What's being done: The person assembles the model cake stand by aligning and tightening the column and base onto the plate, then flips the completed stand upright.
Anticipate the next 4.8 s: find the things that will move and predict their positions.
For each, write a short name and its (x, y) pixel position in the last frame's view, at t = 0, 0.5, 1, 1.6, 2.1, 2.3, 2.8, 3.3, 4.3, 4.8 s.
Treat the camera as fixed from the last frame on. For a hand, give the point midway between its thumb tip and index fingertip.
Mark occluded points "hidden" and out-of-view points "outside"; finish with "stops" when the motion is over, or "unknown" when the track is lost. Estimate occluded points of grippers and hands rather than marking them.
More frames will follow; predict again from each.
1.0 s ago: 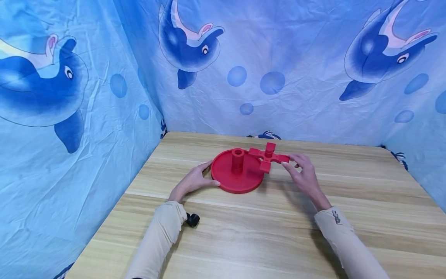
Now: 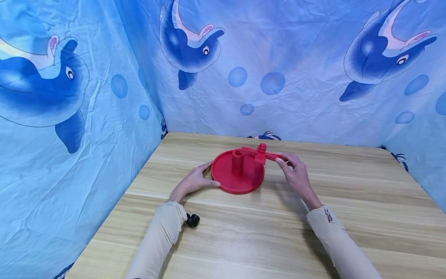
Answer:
red cross-shaped base: (261, 154) (256, 153) (248, 156) (241, 153) (239, 148) stops
right hand: (274, 158) (269, 158) (262, 160) (252, 160) (250, 157) (250, 157) (244, 157) (243, 160) (254, 153) (253, 153)

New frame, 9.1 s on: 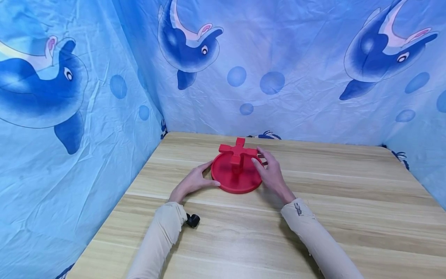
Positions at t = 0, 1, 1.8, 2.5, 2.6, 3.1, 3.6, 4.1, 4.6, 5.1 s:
right hand: (251, 154) (248, 159) (246, 164) (252, 153) (251, 153) (251, 153) (253, 156) (250, 157) stops

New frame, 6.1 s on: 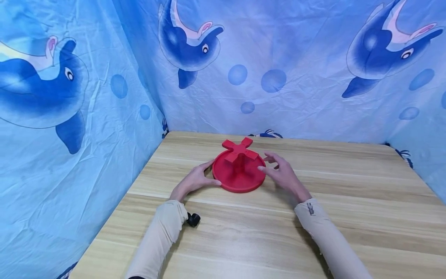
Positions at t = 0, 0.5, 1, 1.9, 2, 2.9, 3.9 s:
red round plate with column: (239, 170) (239, 170) (239, 170) (240, 170) (242, 170) (249, 161) (255, 156)
red cross-shaped base: (240, 149) (240, 149) (240, 149) (241, 148) (242, 147) (251, 132) (255, 132)
left hand: (215, 171) (215, 171) (215, 171) (216, 171) (217, 171) (221, 159) (228, 151)
right hand: (258, 161) (260, 173) (259, 173) (260, 172) (261, 172) (273, 162) (277, 150)

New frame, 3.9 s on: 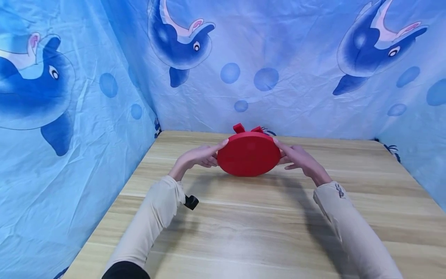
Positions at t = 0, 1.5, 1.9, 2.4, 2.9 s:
red round plate with column: (249, 154) (254, 161) stops
red cross-shaped base: (248, 130) hidden hidden hidden (251, 187)
right hand: (270, 148) (277, 152) (279, 154) stops

